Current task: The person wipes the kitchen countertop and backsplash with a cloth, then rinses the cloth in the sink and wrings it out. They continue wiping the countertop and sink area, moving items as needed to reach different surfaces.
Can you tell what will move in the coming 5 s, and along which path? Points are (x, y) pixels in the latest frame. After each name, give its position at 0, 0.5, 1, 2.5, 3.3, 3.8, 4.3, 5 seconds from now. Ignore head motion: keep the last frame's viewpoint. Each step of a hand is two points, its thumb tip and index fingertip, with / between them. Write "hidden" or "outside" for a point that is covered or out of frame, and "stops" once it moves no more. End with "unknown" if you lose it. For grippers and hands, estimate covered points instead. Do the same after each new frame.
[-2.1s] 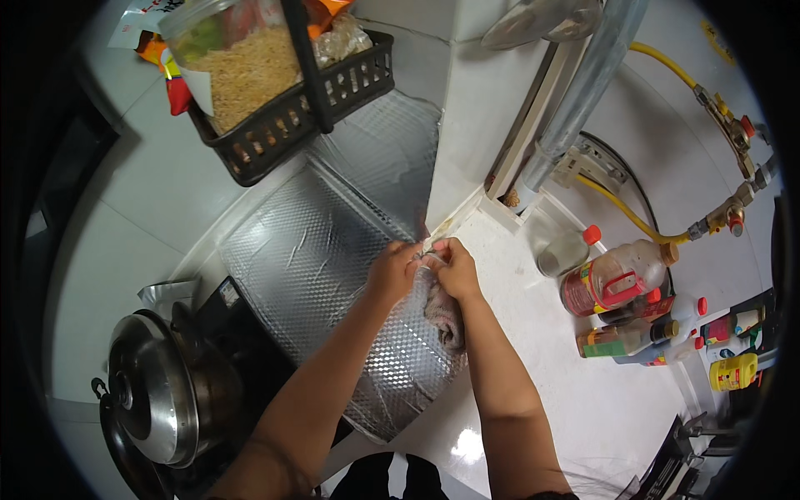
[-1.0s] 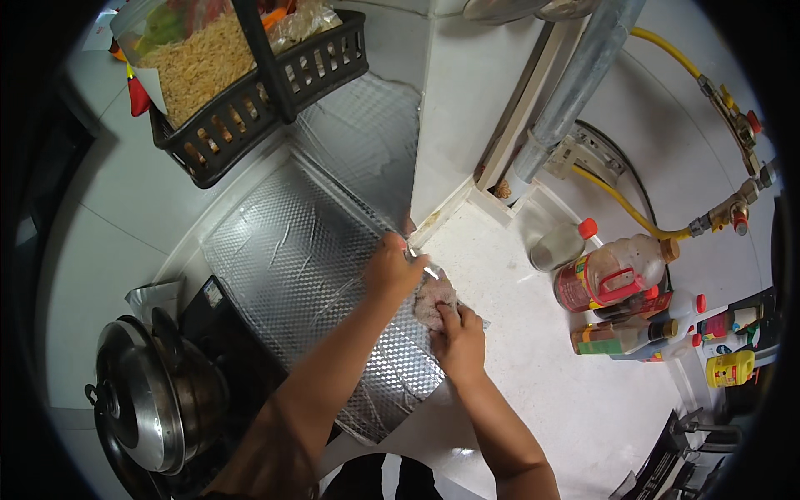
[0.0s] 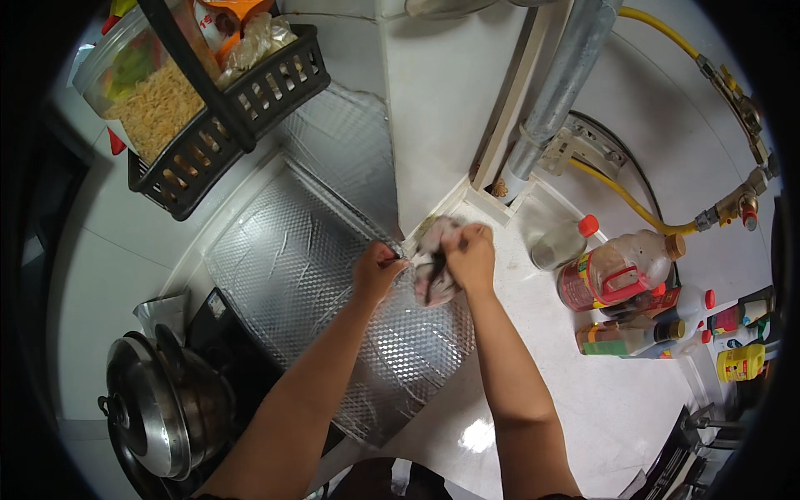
pinkish-grey cleaning cloth: (436, 260) (424, 234) (446, 255) (454, 256) (451, 319) (429, 353) (406, 354) (402, 312)
left hand: (405, 261)/(389, 258) (403, 261)/(391, 256) (405, 261)/(390, 257) (409, 262)/(403, 263) (413, 269)/(419, 226) (382, 300)/(377, 275) (350, 346)/(346, 320) (352, 356)/(339, 331)
right hand: (443, 239)/(450, 234) (425, 240)/(427, 232) (447, 239)/(449, 233) (456, 254)/(451, 245) (435, 331)/(429, 317) (404, 370)/(394, 360) (372, 372)/(365, 364) (367, 308)/(370, 293)

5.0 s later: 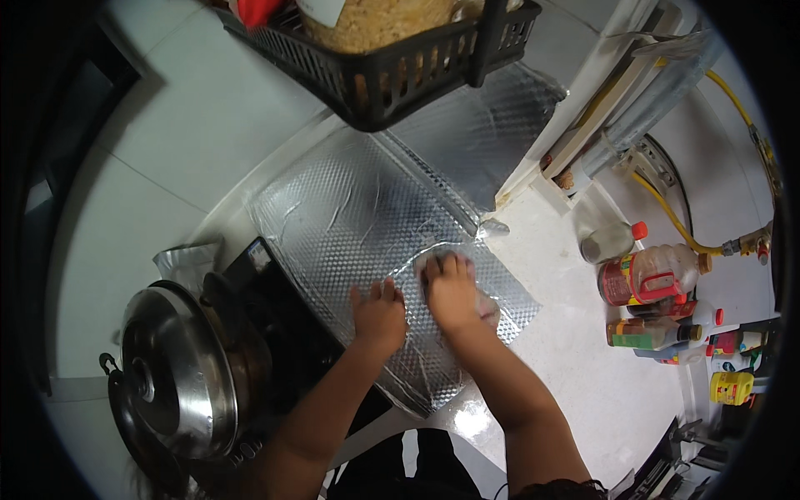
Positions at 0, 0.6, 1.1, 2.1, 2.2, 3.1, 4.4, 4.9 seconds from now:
pinkish-grey cleaning cloth: (458, 282) (450, 223) (441, 229) (463, 322) (443, 292) (415, 222) (434, 372) (543, 394)
left hand: (403, 322)/(393, 294) (412, 321)/(406, 289) (406, 320)/(399, 290) (408, 314)/(404, 289) (407, 315)/(401, 289) (395, 333)/(368, 284) (380, 355)/(367, 321) (438, 383)/(431, 328)
right hand: (430, 274)/(433, 260) (441, 226)/(442, 218) (432, 233)/(436, 220) (447, 331)/(439, 318) (433, 300)/(422, 287) (429, 234)/(414, 214) (406, 401)/(393, 395) (518, 413)/(517, 403)

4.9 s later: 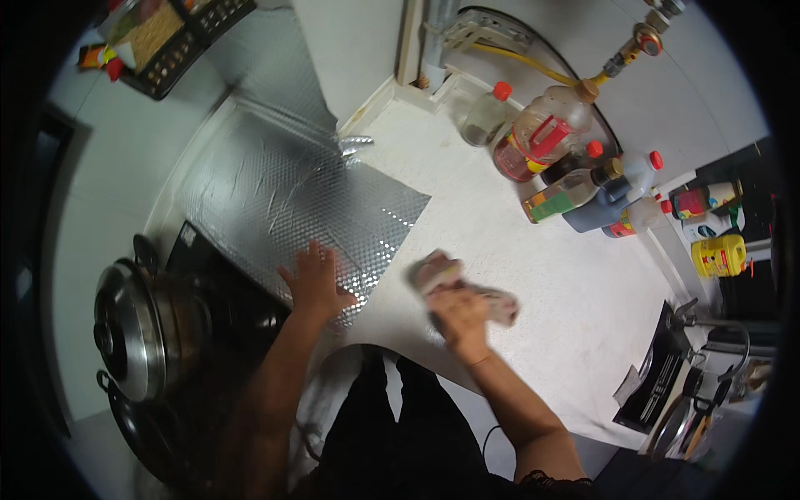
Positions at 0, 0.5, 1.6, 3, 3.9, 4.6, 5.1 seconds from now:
pinkish-grey cleaning cloth: (460, 286) (509, 262) (444, 169) (444, 168) (445, 165) (445, 164) (427, 141)
right hand: (442, 313)/(432, 301) (499, 274)/(505, 259) (434, 162)/(441, 144) (439, 166)/(441, 151) (439, 162)/(443, 145) (437, 157)/(439, 143) (418, 134)/(417, 122)

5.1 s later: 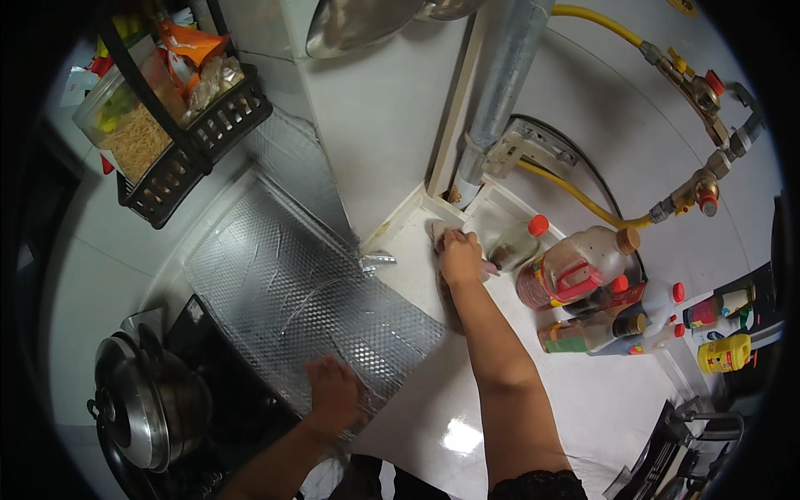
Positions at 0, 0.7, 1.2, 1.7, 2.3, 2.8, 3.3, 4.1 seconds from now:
pinkish-grey cleaning cloth: (454, 254) (474, 276) (508, 328) (578, 438) (570, 456) (610, 420) (624, 426) (621, 408)
left hand: (365, 420)/(338, 364) (371, 418)/(346, 360) (364, 415)/(340, 357) (400, 433)/(405, 394) (478, 464)/(493, 425) (472, 465)/(487, 421) (475, 461)/(489, 421) (531, 475)/(543, 438)
right hand: (446, 246)/(446, 232) (472, 273)/(471, 254) (498, 326)/(510, 310) (565, 433)/(578, 424) (559, 456)/(570, 447) (602, 424)/(610, 414) (611, 434)/(620, 425) (606, 421)/(617, 406)

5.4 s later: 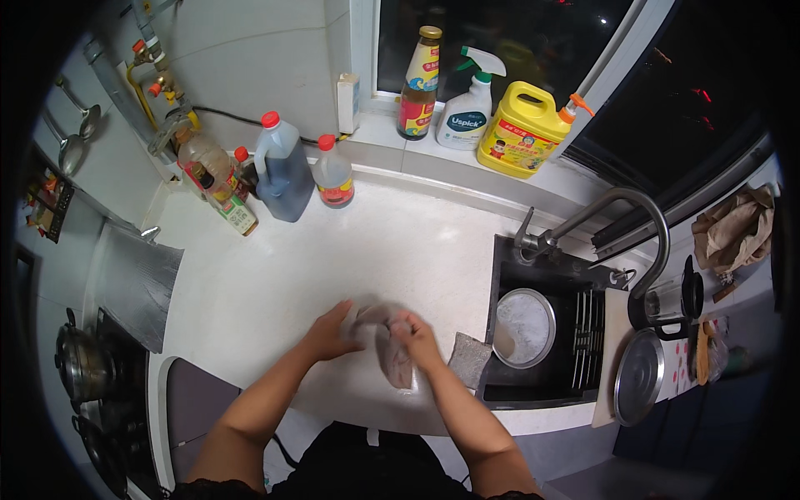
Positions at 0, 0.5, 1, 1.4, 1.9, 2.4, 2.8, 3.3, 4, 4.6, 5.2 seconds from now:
pinkish-grey cleaning cloth: (389, 340) (410, 292) (439, 238) (530, 193) (556, 151) (558, 142) (564, 145) (558, 159) (221, 316) (149, 319) (163, 203)
left hand: (357, 351)/(344, 305) (399, 267)/(407, 265) (433, 214)/(428, 201) (541, 159)/(537, 149) (550, 127)/(573, 104) (554, 129)/(573, 107) (554, 129)/(574, 108) (547, 126)/(568, 96) (204, 273)/(214, 272) (135, 297)/(141, 295) (156, 280)/(147, 273)
right hand: (392, 326)/(385, 319) (440, 257)/(411, 257) (454, 210)/(441, 203) (559, 163)/(551, 156) (575, 133)/(571, 126) (571, 128)/(564, 121) (575, 128)/(562, 118) (580, 142)/(569, 128) (230, 284)/(226, 275) (144, 290)/(147, 292) (159, 207)/(162, 202)

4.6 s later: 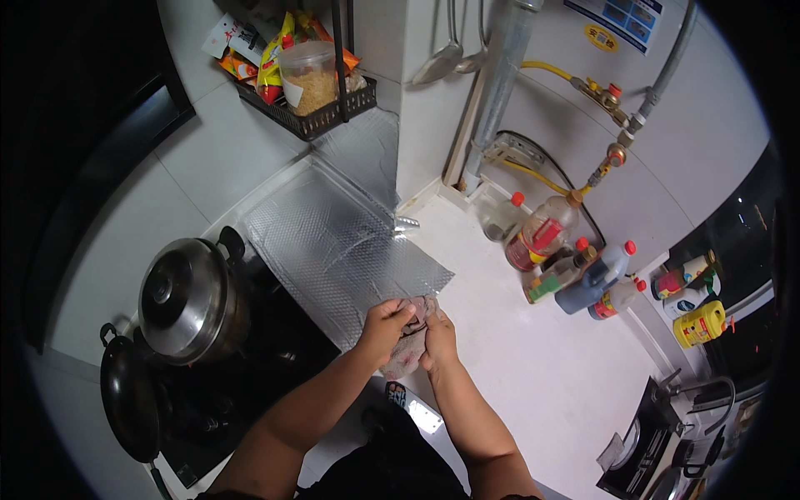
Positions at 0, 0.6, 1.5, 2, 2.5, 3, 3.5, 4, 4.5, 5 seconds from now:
pinkish-grey cleaning cloth: (410, 335) (437, 204) (418, 215) (419, 226) (428, 202) (415, 223) (424, 210) (416, 215) (418, 214) (412, 216)
left hand: (406, 302)/(414, 303) (381, 272)/(366, 255) (380, 280)/(361, 260) (380, 282)/(361, 261) (389, 282)/(381, 255) stops
right hand: (427, 302)/(416, 301) (431, 204)/(434, 201) (417, 212)/(417, 204) (411, 218)/(409, 212) (421, 210)/(420, 202) (411, 218)/(409, 213) (417, 214)/(419, 206) (418, 212)/(418, 207) (416, 218)/(415, 210) (407, 215)/(413, 213)

